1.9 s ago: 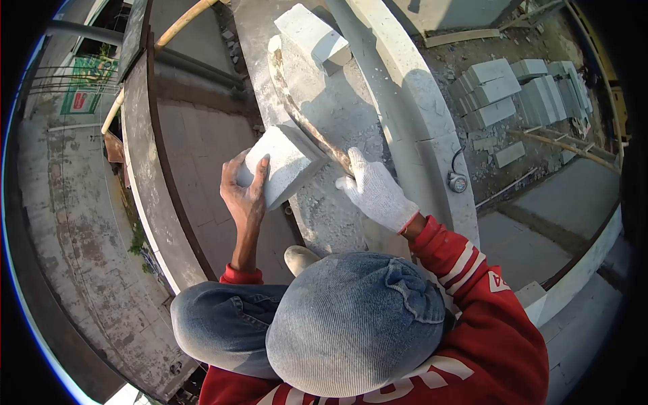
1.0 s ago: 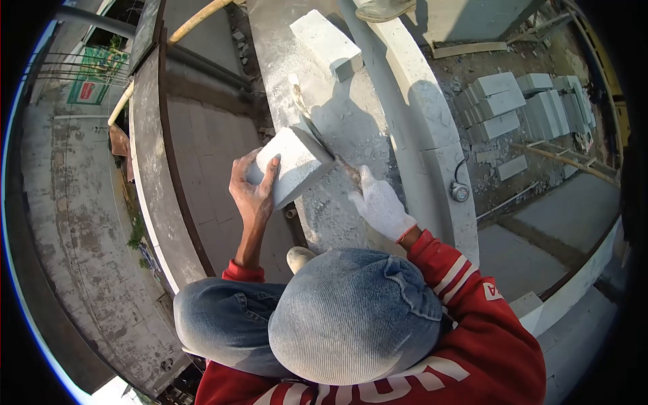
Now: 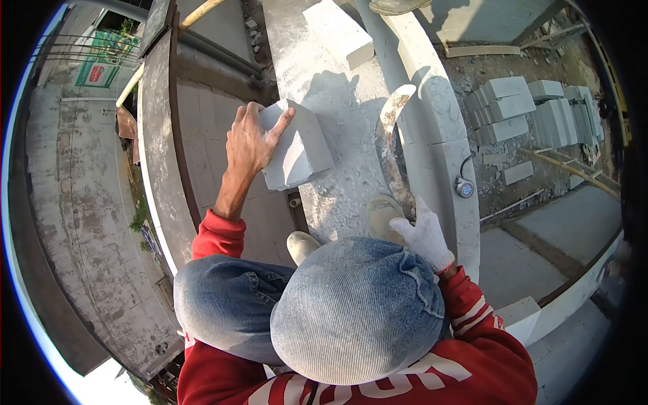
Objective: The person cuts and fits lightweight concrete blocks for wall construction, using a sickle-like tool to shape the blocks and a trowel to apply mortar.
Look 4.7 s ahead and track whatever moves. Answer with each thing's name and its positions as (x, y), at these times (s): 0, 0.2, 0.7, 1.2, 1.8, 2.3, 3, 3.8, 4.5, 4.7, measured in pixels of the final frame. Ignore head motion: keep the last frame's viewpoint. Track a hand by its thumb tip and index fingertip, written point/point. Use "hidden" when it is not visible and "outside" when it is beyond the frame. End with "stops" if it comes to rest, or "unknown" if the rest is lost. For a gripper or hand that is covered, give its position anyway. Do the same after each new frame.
small cut lightweight concrete block: (295, 147) (287, 153) (317, 122) stops
curved metal sickle: (389, 154) (382, 143) (402, 124) (336, 98) (381, 72) (336, 97) (376, 64) (370, 69) (375, 72) (333, 96)
left hand: (292, 122)/(261, 110) (260, 157)/(264, 104) (313, 155)/(292, 104) stops
right hand: (395, 221)/(409, 204) (395, 211)/(406, 195) (407, 201)/(419, 186) (370, 173)/(384, 156) (371, 155)/(391, 132) (362, 169)/(377, 139) (366, 158)/(383, 134) (372, 145)/(392, 123) (367, 153)/(380, 133) (362, 159)/(377, 143)

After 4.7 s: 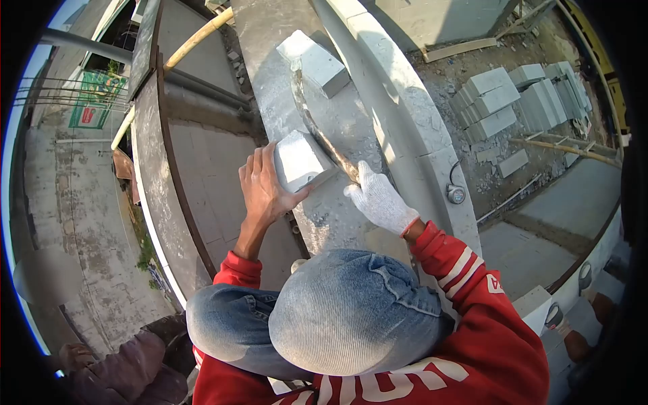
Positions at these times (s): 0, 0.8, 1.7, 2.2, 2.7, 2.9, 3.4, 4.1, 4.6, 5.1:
curved metal sickle: (315, 130) (324, 140) (341, 142) (317, 112) (336, 112) (335, 149) (326, 112) (327, 126) (347, 119) (319, 147)
right hand: (350, 186)/(362, 168) (352, 194)/(363, 172) (361, 190)/(369, 185) (349, 187)/(360, 180) (344, 183)/(355, 178) (354, 191)/(362, 184) (347, 185)/(358, 183) (348, 183)/(361, 180) (349, 199)/(355, 195) (347, 207)/(355, 202)

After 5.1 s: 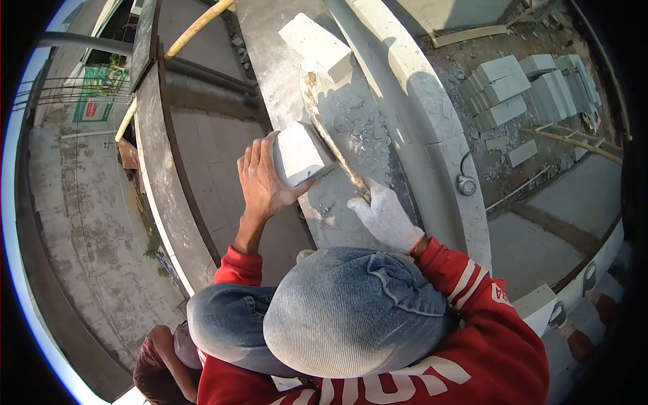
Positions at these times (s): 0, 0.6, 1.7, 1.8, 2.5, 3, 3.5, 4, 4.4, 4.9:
small cut lightweight concrete block: (303, 155) (305, 153) (305, 154) (303, 155) (286, 163) (289, 164) (266, 171) (171, 231) (67, 310) hidden
curved metal sickle: (325, 135) (343, 107) (323, 92) (315, 123) (343, 98) (319, 91) (319, 91) hidden hidden hidden
left hand: (305, 181)/(275, 135) (304, 181)/(275, 134) (305, 183)/(275, 136) (304, 182)/(275, 135) (284, 212)/(232, 158) (314, 196)/(273, 156) (278, 263)/(269, 253) outside/(264, 398) outside unknown
right hand: (354, 199)/(363, 193) (349, 195)/(356, 187) (345, 173)/(355, 171) (345, 179)/(359, 175) (362, 159)/(378, 145) (322, 147)/(314, 85) (318, 191)/(283, 125) (361, 275)/outside (93, 295)/(59, 214) unknown

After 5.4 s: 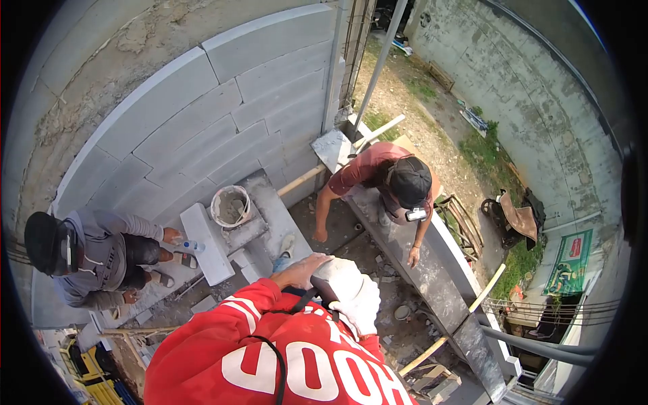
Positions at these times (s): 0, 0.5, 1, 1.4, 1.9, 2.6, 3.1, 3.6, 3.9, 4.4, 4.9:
small cut lightweight concrete block: (335, 279) (303, 236) (318, 209) (295, 172) (261, 117) (315, 74) (335, 38) (323, 79) (309, 73) (310, 43) outside
left hand: (310, 287)/(331, 256) (280, 247)/(304, 225) (248, 222)/(245, 213) (238, 228)/(233, 225) (255, 145)/(259, 110) (300, 90)/(278, 85) (324, 44)/(313, 29) (321, 83)/(304, 73) (312, 91)/(297, 74) (303, 60)/(288, 41) outside
right hand: (340, 305)/(369, 285) (300, 262)/(334, 239) (313, 228)/(341, 218) (292, 198)/(318, 171) (267, 141)/(277, 111) (346, 79)/(332, 85) (348, 55)/(336, 56) (340, 91)/(334, 94) (341, 109)/(337, 101) (342, 76)/(323, 84) (358, 79)/(350, 84)

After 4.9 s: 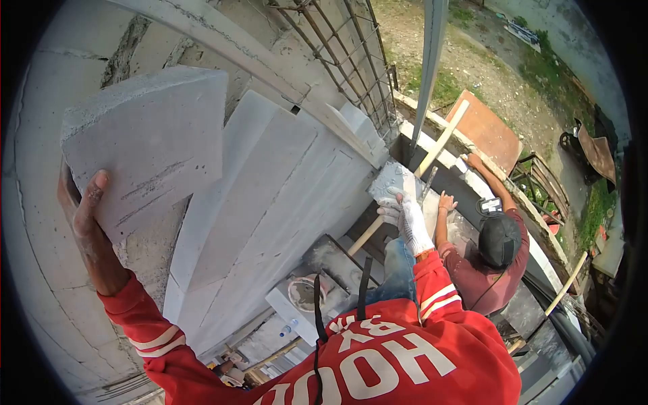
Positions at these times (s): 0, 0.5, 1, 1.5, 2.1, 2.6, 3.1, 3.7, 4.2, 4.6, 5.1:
small cut lightweight concrete block: (150, 147) (161, 82) (231, 31) (230, 29) (239, 21) (251, 23) (283, 40) (310, 61) (315, 63) stops
left hand: (101, 181)/(86, 143) (134, 84)/(114, 60) (196, 43)/(181, 28) (205, 33)/(192, 18) (228, 46)/(197, 5) (246, 41)/outside (282, 48)/(250, 9) (312, 73)/(278, 39) (311, 73)/(278, 40) (310, 72)/(277, 42) (317, 72)/(279, 42)
right hand: (400, 193)/(388, 191) (401, 120)/(387, 120) (311, 38)/(300, 58) (308, 32)/(298, 47) outside outside outside outside (349, 19)/(356, 21) (341, 84)/(340, 96) (336, 88)/(342, 95)

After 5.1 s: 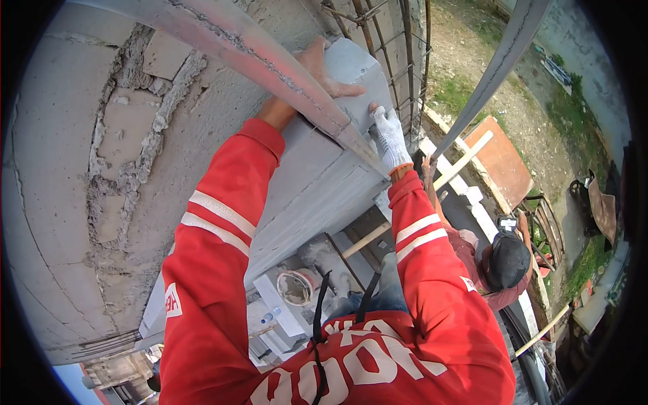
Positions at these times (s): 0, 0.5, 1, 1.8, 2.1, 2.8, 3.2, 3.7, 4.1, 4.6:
left hand: (358, 93)/(321, 47) (353, 100)/(322, 51) (313, 100)/(303, 85) (322, 99)/(302, 84) (317, 94)/(294, 74) (302, 93)/(292, 77) (293, 99)/(292, 91) (307, 97)/(298, 83) (333, 94)/(299, 85) (324, 95)/(298, 86)
right hand: (371, 107)/(374, 111) (374, 110)/(376, 113) (376, 109)/(372, 112) (391, 96)/(384, 105) (390, 97)/(390, 109) (391, 153)/(398, 141) (388, 162)/(394, 140) (392, 103)/(379, 103) (392, 98)/(390, 92) (392, 99)/(382, 97)

